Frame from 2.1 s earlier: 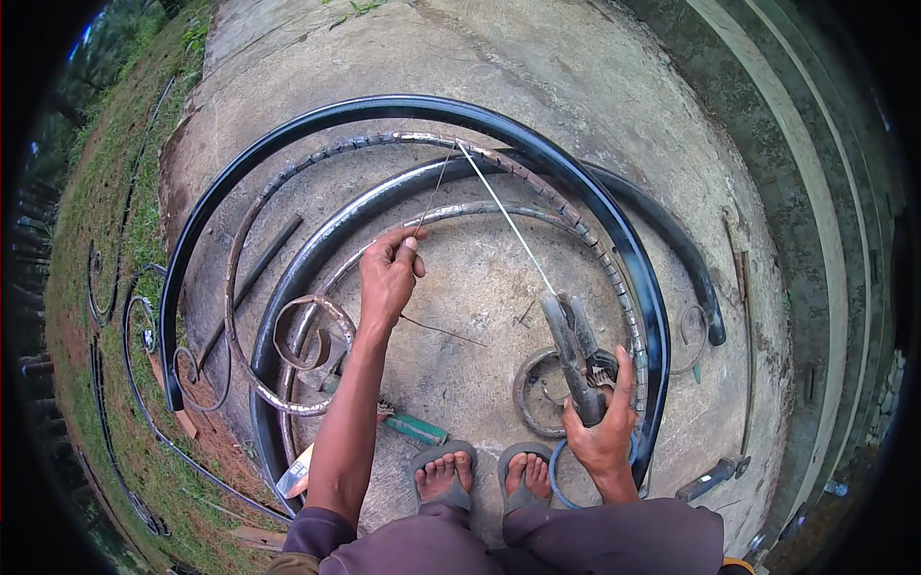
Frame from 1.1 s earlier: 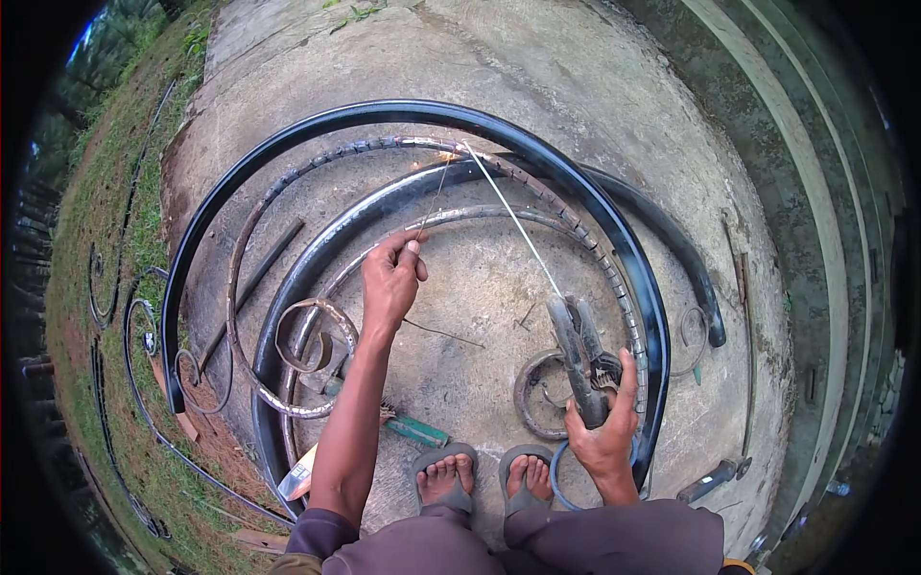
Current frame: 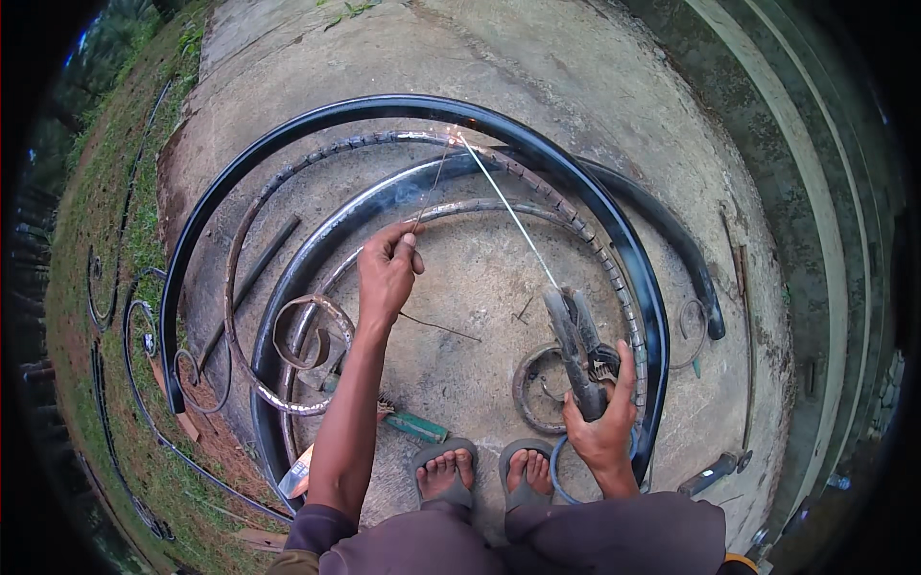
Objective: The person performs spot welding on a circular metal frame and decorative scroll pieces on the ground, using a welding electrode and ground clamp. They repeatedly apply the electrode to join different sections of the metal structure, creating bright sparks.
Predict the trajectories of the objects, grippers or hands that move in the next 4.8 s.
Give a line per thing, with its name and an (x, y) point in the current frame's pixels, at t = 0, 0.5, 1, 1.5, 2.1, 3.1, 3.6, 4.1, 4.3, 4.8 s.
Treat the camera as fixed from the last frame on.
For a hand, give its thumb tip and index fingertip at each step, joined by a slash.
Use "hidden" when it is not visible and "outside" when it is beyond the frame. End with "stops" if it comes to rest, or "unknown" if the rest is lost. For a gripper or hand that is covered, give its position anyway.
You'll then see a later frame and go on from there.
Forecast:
welding electrode holder with rod: (577, 348) (569, 345) (568, 345) (568, 347) (571, 347) (578, 346) (619, 382) (603, 378) (597, 377) (589, 375)
thin metal filler wire: (430, 191) (429, 190) (427, 190) (428, 188) (427, 189) (425, 187) (451, 205) (458, 206) stops
left hand: (408, 236)/(419, 231) (408, 236)/(418, 231) (407, 235)/(419, 230) (408, 236)/(419, 230) (407, 233)/(418, 227) (404, 234)/(416, 228) (429, 240)/(439, 235) (436, 242)/(446, 237) stops
right hand: (569, 398)/(622, 340) (569, 393)/(621, 336) (565, 394)/(617, 336) (565, 395)/(616, 337) (566, 394)/(620, 338) (568, 399)/(624, 344) (599, 426)/(656, 381) (586, 422)/(643, 374) (583, 421)/(641, 372) (578, 421)/(633, 369)

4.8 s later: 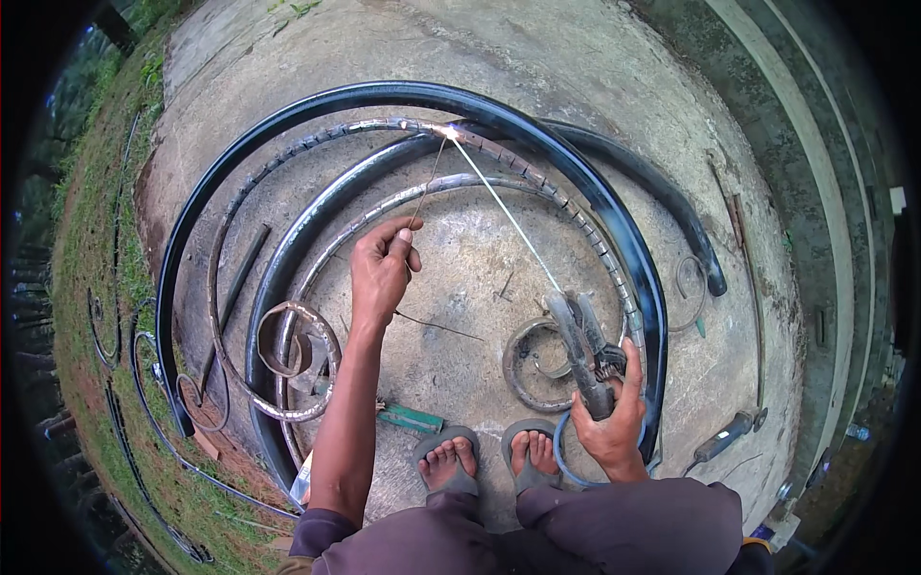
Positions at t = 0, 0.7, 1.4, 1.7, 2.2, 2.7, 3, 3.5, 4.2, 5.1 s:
welding electrode holder with rod: (583, 349) (581, 347) (590, 352) (585, 350) (582, 348) (583, 350) (582, 348) (582, 348) (579, 346) (626, 387)
thin metal filler wire: (426, 188) (426, 190) (427, 186) (428, 187) (429, 188) (429, 186) (430, 187) (427, 193) (432, 184) (468, 205)
right hand: (577, 399)/(629, 339) (575, 397)/(627, 337) (580, 399)/(634, 344) (578, 398)/(630, 341) (577, 395)/(628, 337) (577, 396)/(630, 339) (575, 395)/(627, 337) (577, 395)/(629, 339) (575, 391)/(628, 333) (610, 428)/(667, 382)

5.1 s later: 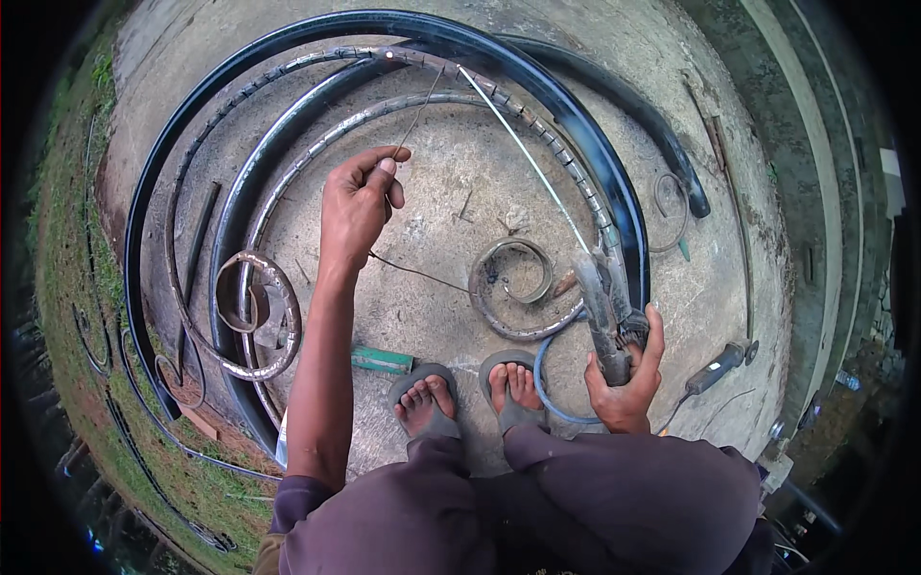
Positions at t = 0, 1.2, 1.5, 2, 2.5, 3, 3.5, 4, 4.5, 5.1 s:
welding electrode holder with rod: (607, 310) (573, 283) (571, 282) (588, 290) (606, 309) (591, 303) (580, 297) (581, 296) (585, 297) (577, 293)
thin metal filler wire: (413, 122) (399, 114) (396, 116) (394, 114) (418, 120) (415, 120) (415, 122) stops
right hand: (593, 357)/(652, 305) (571, 332)/(629, 271) (571, 330)/(625, 270) (578, 336)/(639, 280) (595, 354)/(656, 303) (584, 347)/(643, 291) (578, 342)/(634, 285) stops

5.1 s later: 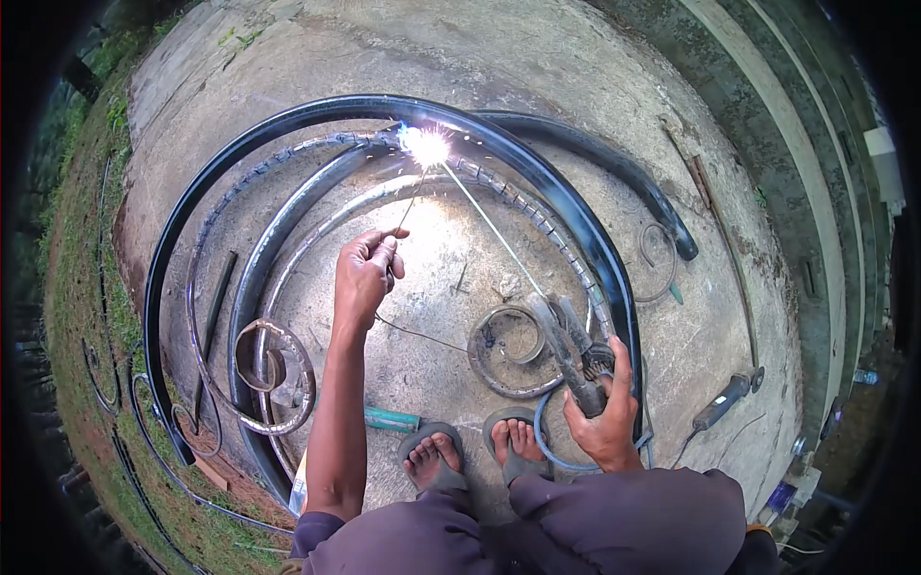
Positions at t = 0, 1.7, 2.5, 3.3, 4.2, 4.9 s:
welding electrode holder with rod: (567, 351) (593, 368) (583, 363) (586, 363) (583, 356) (576, 350)
thin metal filler wire: (409, 208) (432, 212) (433, 214) (435, 211) (417, 200) (421, 205)
left hand: (394, 238)/(407, 232) (415, 243)/(429, 238) (415, 244)/(429, 239) (417, 241)/(430, 237) (400, 231)/(413, 226) (405, 234)/(418, 228)
right hand: (569, 394)/(616, 337) (590, 408)/(640, 356) (582, 406)/(631, 351) (584, 404)/(635, 350) (581, 394)/(632, 342) (574, 396)/(623, 339)

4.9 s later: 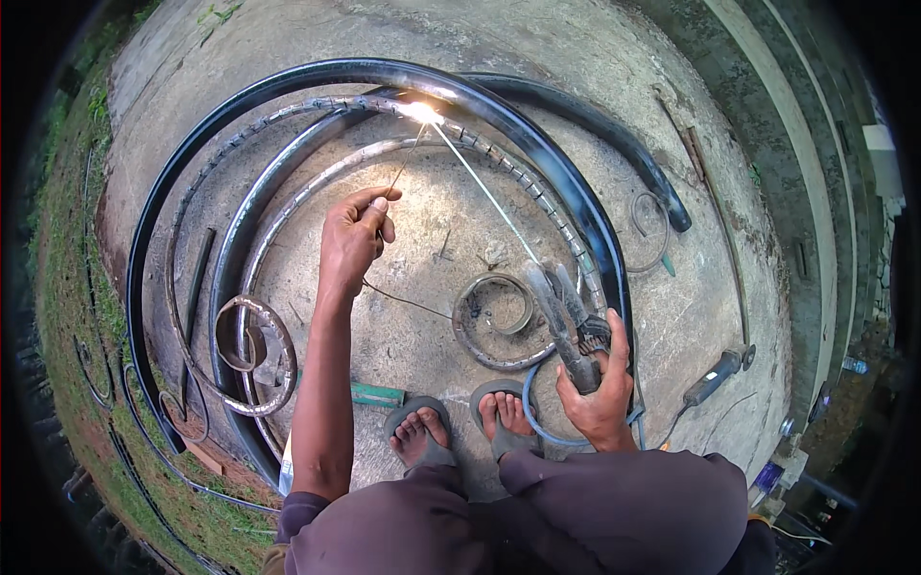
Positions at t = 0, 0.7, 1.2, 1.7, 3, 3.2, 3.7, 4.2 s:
welding electrode holder with rod: (564, 321) (582, 328) (606, 339) (585, 333) (588, 340) (589, 340) (611, 349) (602, 349)
thin metal filler wire: (400, 170) (408, 173) (429, 181) (417, 179) (430, 185) (431, 183) (447, 193) hidden
left hand: (384, 200)/(398, 194) (389, 206)/(405, 201) (409, 209)/(423, 205) (402, 206)/(415, 201) (412, 211)/(428, 207) (413, 211)/(428, 206) (428, 222)/(441, 218) unknown
right hand: (563, 368)/(614, 309) (577, 371)/(631, 316) (594, 390)/(647, 335) (583, 381)/(638, 324) (582, 385)/(636, 328) (584, 384)/(637, 328) (598, 396)/(653, 343) (595, 394)/(648, 340)

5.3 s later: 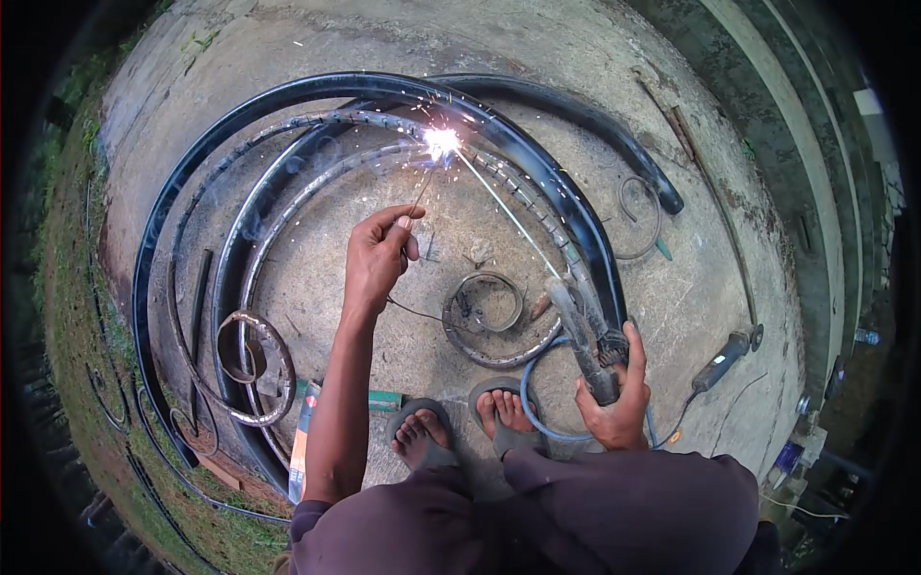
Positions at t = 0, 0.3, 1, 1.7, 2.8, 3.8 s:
welding electrode holder with rod: (587, 335) (608, 345) (601, 342) (593, 343) (593, 339) (627, 354)
right hand: (584, 382)/(632, 320) (597, 393)/(650, 335) (594, 389)/(645, 332) (589, 389)/(638, 331) (589, 389)/(636, 328) (617, 404)/(668, 347)

